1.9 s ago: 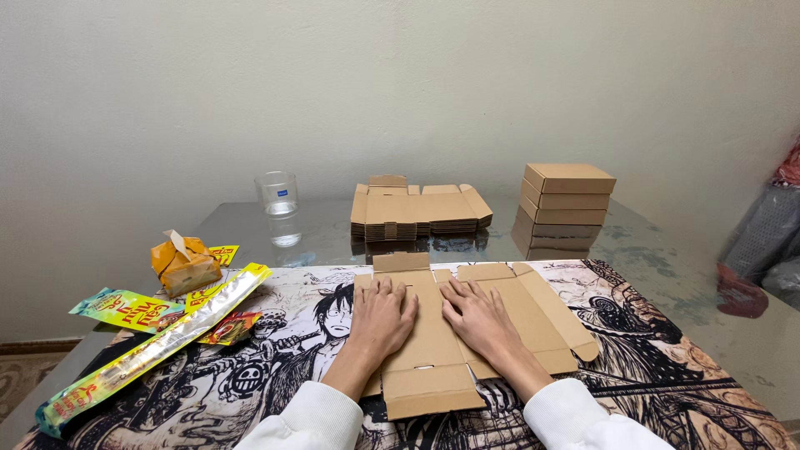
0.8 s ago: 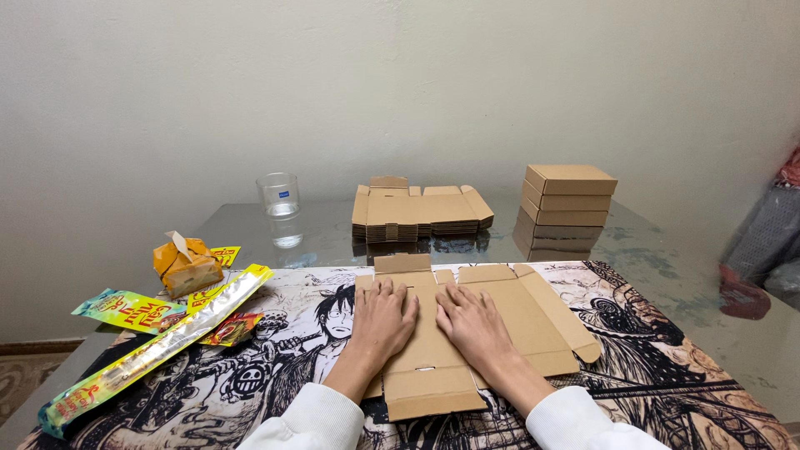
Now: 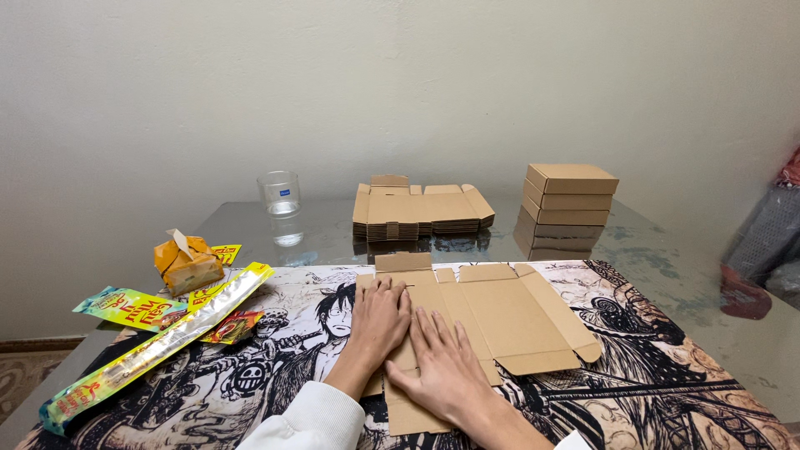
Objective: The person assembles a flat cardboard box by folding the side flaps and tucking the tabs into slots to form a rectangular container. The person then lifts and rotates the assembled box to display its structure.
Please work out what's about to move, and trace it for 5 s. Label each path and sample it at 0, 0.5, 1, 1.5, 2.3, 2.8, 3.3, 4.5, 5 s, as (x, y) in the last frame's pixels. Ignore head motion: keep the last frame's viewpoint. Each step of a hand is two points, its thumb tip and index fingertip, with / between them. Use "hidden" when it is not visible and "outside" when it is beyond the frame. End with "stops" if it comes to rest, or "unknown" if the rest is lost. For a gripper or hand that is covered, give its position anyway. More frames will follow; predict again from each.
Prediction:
left hand: (409, 297)/(406, 287) (403, 290)/(403, 283) (417, 297)/(409, 281) stops
right hand: (386, 371)/(411, 318) (368, 377)/(413, 320) (363, 373)/(411, 315) (365, 375)/(412, 322) (375, 410)/(398, 351) (443, 337)/(448, 306) (476, 332)/(484, 300) (480, 295)/(505, 282) (439, 307)/(441, 290)

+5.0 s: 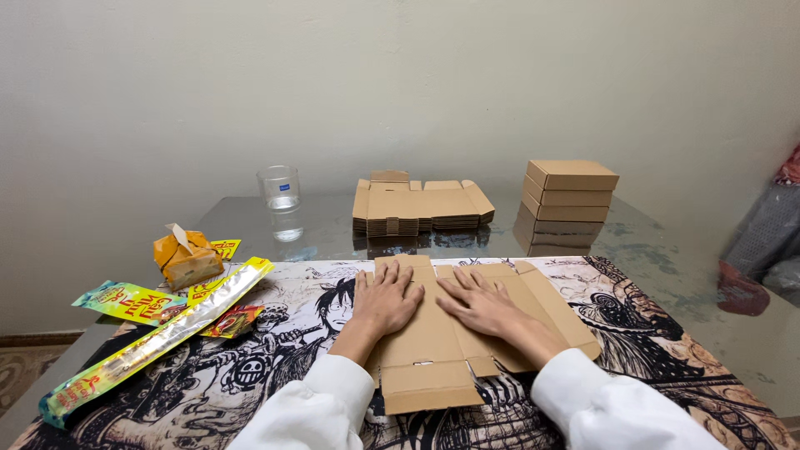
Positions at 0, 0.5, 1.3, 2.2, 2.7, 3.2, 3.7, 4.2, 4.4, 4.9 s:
flat brown cardboard box blank: (461, 320) (461, 321) (456, 320) (453, 319) (473, 288) (465, 258) (466, 303) (467, 312) (459, 313) (459, 312)
left hand: (421, 292)/(413, 275) (379, 291)/(388, 274) (338, 348)/(361, 328) (321, 350)/(359, 333) (336, 328)/(344, 316) (299, 276)/(308, 254) (377, 349)/(387, 352) (368, 347)/(357, 306) (385, 372)/(388, 339) (390, 377)/(388, 339)
right hand: (439, 303)/(440, 286) (549, 302)/(535, 290) (577, 341)/(557, 315) (573, 339)/(555, 314) (594, 305)/(595, 278) (593, 297)/(595, 276) (565, 315)/(563, 307) (557, 334)/(566, 306) (548, 337)/(552, 313) (550, 339)/(547, 312)

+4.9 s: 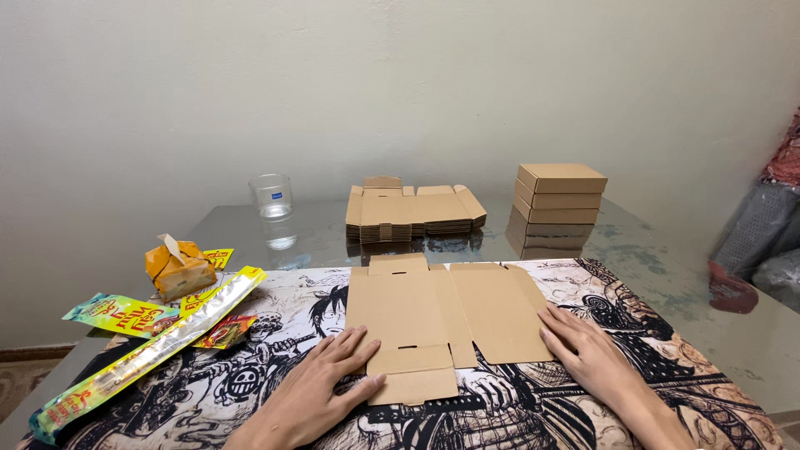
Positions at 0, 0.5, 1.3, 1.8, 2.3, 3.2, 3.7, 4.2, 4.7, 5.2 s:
left hand: (384, 385)/(382, 346) (388, 393)/(378, 343) (386, 391)/(371, 342) (383, 382)/(387, 355) (380, 380)/(385, 366) (372, 372)/(378, 363) (374, 372)/(376, 371) (372, 374)/(379, 362) (372, 375)/(379, 362) (383, 388)/(385, 362)
right hand: (543, 342)/(539, 315) (557, 330)/(556, 333) (560, 330)/(565, 342) (577, 326)/(582, 339) (568, 329)/(568, 335) (560, 330)/(560, 328) (560, 328)/(557, 330) (551, 334)/(549, 330) stops

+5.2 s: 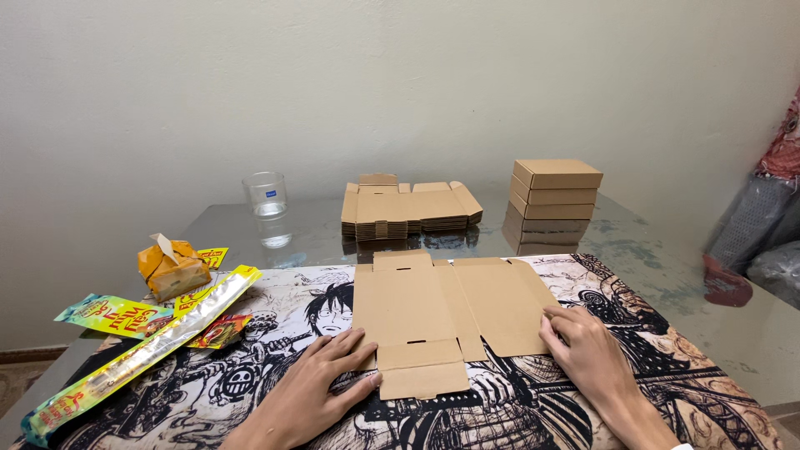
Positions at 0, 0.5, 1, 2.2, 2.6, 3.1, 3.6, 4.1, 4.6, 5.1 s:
right hand: (542, 333)/(543, 331) (526, 340)/(528, 353) (509, 354)/(504, 348) (489, 352)/(492, 347) (481, 359)/(478, 342) (487, 355)/(487, 352) (476, 364)/(468, 349) (474, 368)/(464, 348) (472, 364)/(463, 349) (460, 374)/(455, 349)

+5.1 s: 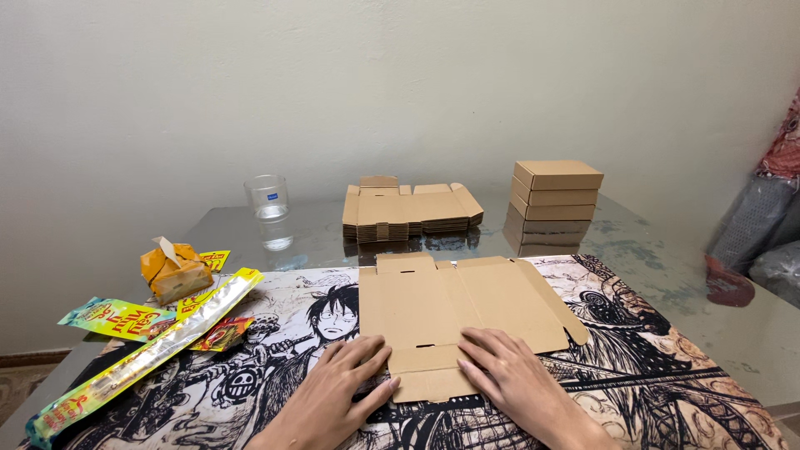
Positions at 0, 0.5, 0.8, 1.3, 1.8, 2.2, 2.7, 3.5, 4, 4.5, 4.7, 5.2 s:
flat brown cardboard box blank: (466, 312) (466, 313) (466, 313) (467, 312) (467, 313) (480, 320) (491, 328) (494, 324) (498, 327) stops
left hand: (396, 391)/(394, 359) (403, 398)/(416, 384) (400, 399)/(414, 383) (401, 400)/(416, 381) (402, 400)/(418, 385) (414, 419)/(429, 395) (434, 434)/(445, 400) (428, 376)/(424, 394) (425, 277)/(422, 280) (419, 278)/(420, 273) (418, 282)/(423, 276) (414, 291)/(405, 300)
right hand: (462, 375)/(457, 351) (467, 374)/(469, 374) (466, 371)/(469, 375) (444, 387)/(448, 388) (435, 392)/(431, 384) (437, 392)/(423, 364) (442, 391)/(435, 376) (415, 357)/(399, 312) (403, 379)/(404, 316) (381, 377)/(399, 330) (388, 382)/(411, 345) (424, 305)/(417, 297)

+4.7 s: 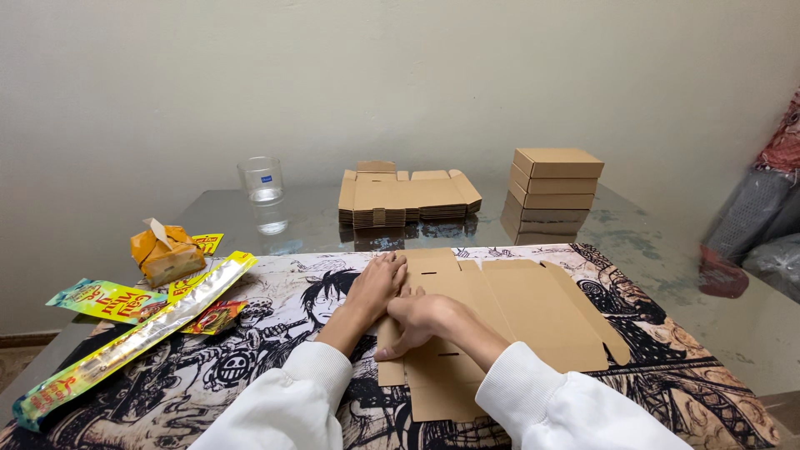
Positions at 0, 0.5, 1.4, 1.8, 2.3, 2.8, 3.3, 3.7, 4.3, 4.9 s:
left hand: (411, 268)/(417, 261) (407, 277)/(399, 285) (418, 285)/(398, 275) (423, 280)/(418, 286) (420, 278)/(425, 286) (437, 274)/(418, 274) (433, 274)/(417, 274) (429, 273)/(417, 276) (426, 276)/(422, 290) (441, 286)/(423, 290)
right hand: (379, 367)/(403, 331) (417, 291)/(410, 283) (423, 273)/(431, 288) (427, 275)/(424, 277) (430, 281)/(420, 271) (435, 282)/(434, 277) (431, 281)/(434, 276) (432, 280)/(434, 278) (443, 273)/(448, 286) (449, 283)/(450, 296)

